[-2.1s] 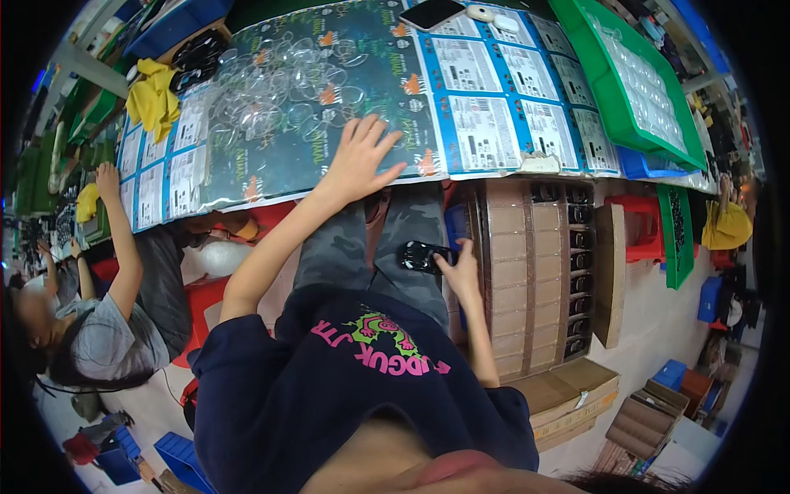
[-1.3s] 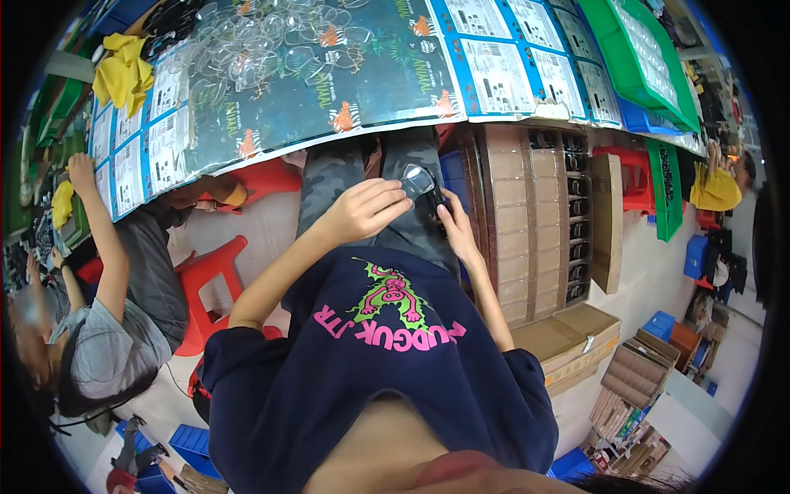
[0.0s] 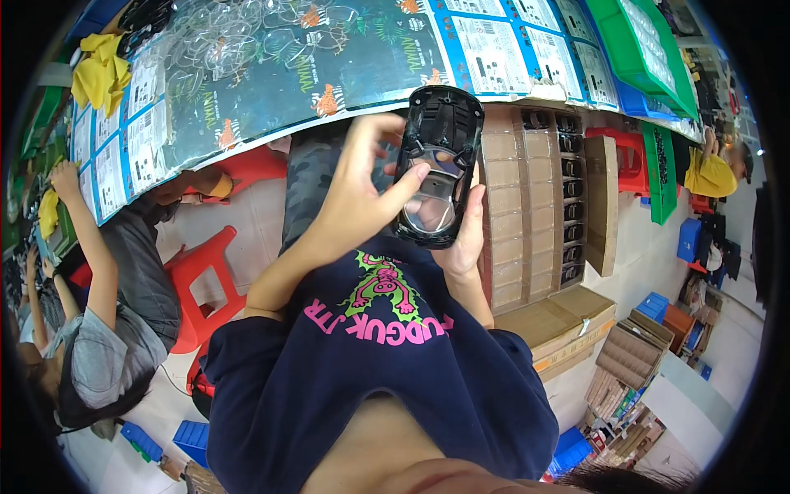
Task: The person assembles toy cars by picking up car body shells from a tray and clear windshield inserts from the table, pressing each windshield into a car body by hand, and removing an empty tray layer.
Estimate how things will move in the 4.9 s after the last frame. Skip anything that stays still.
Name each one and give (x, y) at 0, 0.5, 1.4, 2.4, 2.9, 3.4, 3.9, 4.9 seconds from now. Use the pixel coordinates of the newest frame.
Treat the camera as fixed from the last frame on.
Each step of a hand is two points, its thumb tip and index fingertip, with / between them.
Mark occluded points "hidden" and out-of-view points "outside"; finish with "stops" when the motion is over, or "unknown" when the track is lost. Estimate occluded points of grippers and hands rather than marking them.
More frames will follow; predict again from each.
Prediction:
black toy car body shell: (438, 164) (429, 154) (108, 162) (113, 158) stops
black toy car body shell: (537, 120) (537, 120) (537, 120) (503, 127) (507, 121) (417, 171) (424, 170) (432, 170)
clear plastic windshield insert: (432, 198) (421, 179) hidden hidden hidden hidden hidden hidden
clear plastic windshield insert: hidden hidden hidden hidden (286, 49) (302, 77) (333, 95) (429, 186)
clear plastic compartment tray: (525, 207) (525, 207) (526, 208) (503, 203) stops
left hand: (421, 168)/(408, 126) (419, 160)/(412, 139) (103, 160)/(93, 163) (193, 119)/(189, 98) (286, 82)/(280, 62) (334, 123)/(319, 80) (329, 132)/(330, 110) (408, 229)/(428, 214)
right hand: (483, 180)/(440, 149) (429, 173)/(431, 143) (477, 224)/(484, 227) (492, 128)/(513, 117) (507, 119)/(530, 116) (432, 174)/(441, 166) (422, 185)/(442, 171) (478, 180)/(423, 159)

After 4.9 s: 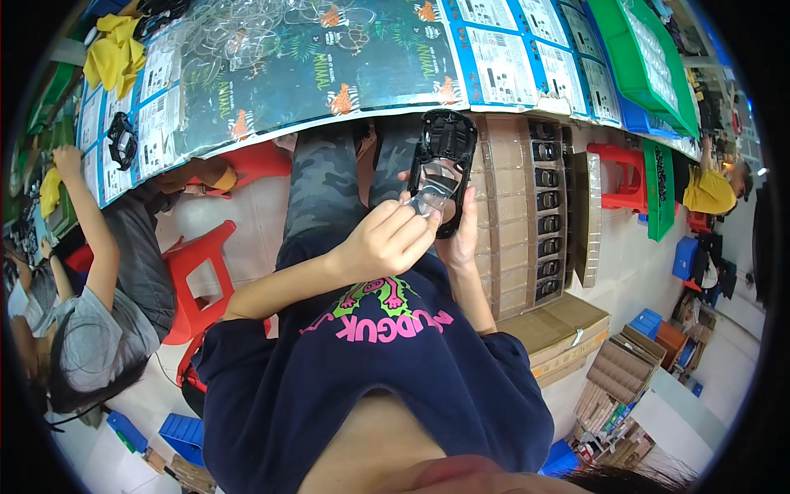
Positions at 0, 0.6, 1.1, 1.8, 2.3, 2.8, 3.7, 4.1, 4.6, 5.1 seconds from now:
black toy car body shell: (442, 170) (439, 168) (433, 173) (420, 162) (417, 159) (219, 101) (124, 133) stops
black toy car body shell: (548, 200) (548, 200) (548, 200) (548, 200) (548, 200) (548, 200) (548, 200) (548, 200) (558, 201) (502, 184)
clear plastic windshield insert: (434, 188) (432, 183) (430, 200) (418, 186) (414, 181) hidden hidden hidden hidden hidden
clear plastic windshield insert: hidden hidden hidden hidden hidden hidden hidden hidden (371, 64) (383, 76)
left hand: (412, 228)/(433, 215) (420, 227)/(437, 208) (411, 199)/(406, 158) (418, 169)/(418, 142) (415, 165)/(410, 136) (225, 104)/(203, 98) (252, 47)/(250, 37) (279, 63)/(281, 53) (353, 89)/(362, 83) (377, 129)/(384, 97)
right hand: (483, 185)/(430, 162) (478, 186)/(429, 160) (477, 192)/(437, 161) (425, 179)/(424, 169) (421, 175)/(418, 160) (393, 192)/(402, 154) (462, 169)/(458, 168) (532, 196)/(540, 198) (549, 208)/(561, 209) (485, 192)/(500, 182)

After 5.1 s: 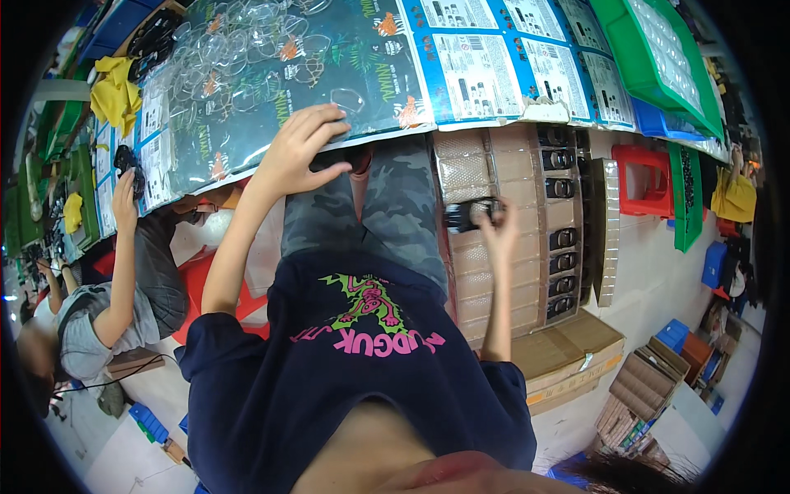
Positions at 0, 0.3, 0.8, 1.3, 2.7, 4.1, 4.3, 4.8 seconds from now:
black toy car body shell: (473, 215) (394, 214) (346, 223) (314, 223) (310, 221) (132, 179) stops
clear plastic windshield insert: (343, 105) (370, 192) (380, 224) (374, 231) (364, 225) hidden hidden hidden
left hand: (343, 161)/(345, 127) (348, 222)/(363, 213) (364, 253)/(373, 246) (375, 277)/(371, 221) (361, 210)/(353, 189) (121, 168)/(111, 168) (155, 132)/(154, 122) (292, 114)/(273, 93)
right hand: (483, 212)/(500, 200) (410, 204)/(393, 203) (414, 199)/(381, 204) (384, 212)/(366, 203) (372, 220)/(371, 209) (552, 197)/(563, 197) (556, 195)/(567, 191) (569, 194)/(578, 205)

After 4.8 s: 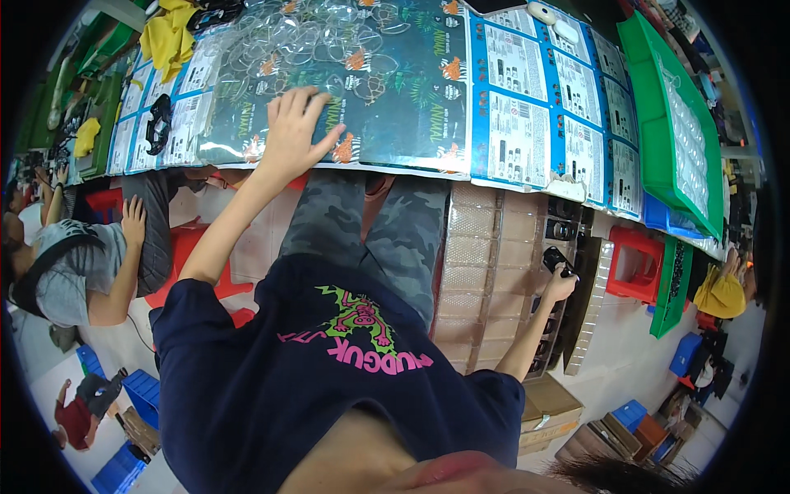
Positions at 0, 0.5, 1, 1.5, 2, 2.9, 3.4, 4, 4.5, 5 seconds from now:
black toy car body shell: (558, 263) (474, 239) (411, 235) (396, 238) (373, 246) (370, 231) (360, 226) (168, 117) (190, 102) (190, 102)
black toy car body shell: (562, 230) (562, 230) (562, 230) (562, 230) (562, 230) (562, 230) (562, 230) (562, 230) (556, 233) (546, 244)
clear plastic windshield insert: (323, 94) (337, 130) (385, 250) (381, 258) (367, 270) (369, 252) (358, 243) hidden hidden hidden
left hand: (339, 123)/(327, 97) (333, 169)/(341, 134) (352, 265)/(371, 269) (361, 277)/(385, 257) (372, 250)/(379, 222) (374, 230)/(383, 209) (364, 228)/(363, 209) (169, 116)/(163, 121) (281, 60)/(282, 44) (358, 103)/(370, 91)
right hand: (562, 263)/(568, 275) (479, 235)/(475, 229) (409, 226)/(387, 226) (422, 225)/(386, 227) (422, 222)/(374, 218) (378, 247)/(383, 222) (370, 244)/(386, 223) (534, 252)/(539, 247) (554, 233)/(568, 231) (553, 247)/(566, 240)

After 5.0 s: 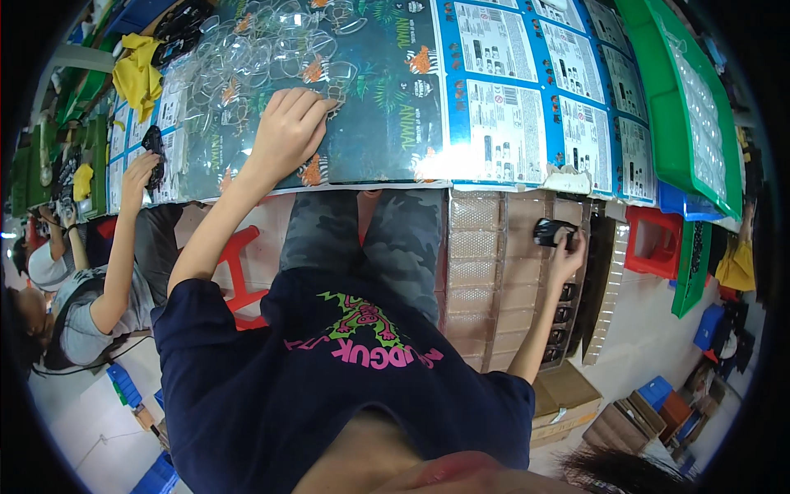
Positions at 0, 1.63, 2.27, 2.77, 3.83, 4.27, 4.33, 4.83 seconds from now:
black toy car body shell: (555, 233) (362, 287) (357, 256) (352, 253) (151, 156) (144, 162) stops
clear plastic windshield insert: (331, 101) (367, 305) (358, 280) (352, 277) hidden hidden hidden hidden
left hand: (323, 118)/(331, 103) (355, 352)/(366, 306) (352, 261)/(356, 247) (346, 262)/(348, 241) (145, 162)/(145, 160) (189, 78)/(189, 56) (226, 59)/(228, 39) (358, 56)/(376, 47)
right hand: (564, 235)/(577, 227) (427, 292)/(357, 264) (363, 276)/(358, 248) (359, 274)/(353, 246) (533, 222)/(535, 220) (565, 187)/(573, 184) (561, 177)/(569, 174) (572, 184)/(584, 182)

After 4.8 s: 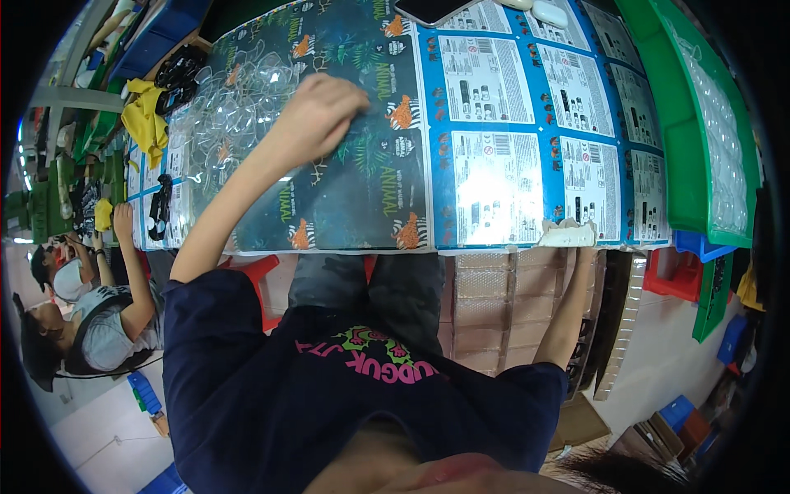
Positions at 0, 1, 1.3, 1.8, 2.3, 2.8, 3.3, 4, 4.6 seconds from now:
black toy car body shell: hidden (396, 298) (404, 301) (327, 353) (311, 369) (291, 363) (303, 358) (302, 349) (208, 220)
clear plastic windshield insert: (364, 105) (357, 257) (343, 289) (340, 355) (337, 365) (319, 361) (327, 356) (327, 348) hidden
left hand: (343, 111)/(359, 100) (335, 276)/(341, 276) (326, 310)/(326, 313) (329, 375)/(329, 382) (332, 401)/(328, 369) (317, 350)/(314, 328) (320, 347)/(320, 326) (322, 337)/(320, 315) (207, 225)/(207, 204)
right hand: (588, 217)/(600, 215) (406, 309)/(429, 280) (407, 308)/(422, 290) (391, 360)/(351, 314) (365, 381)/(356, 331) (329, 375)/(338, 341) (337, 355)/(335, 339) (335, 346)/(334, 334) (274, 337)/(282, 302)

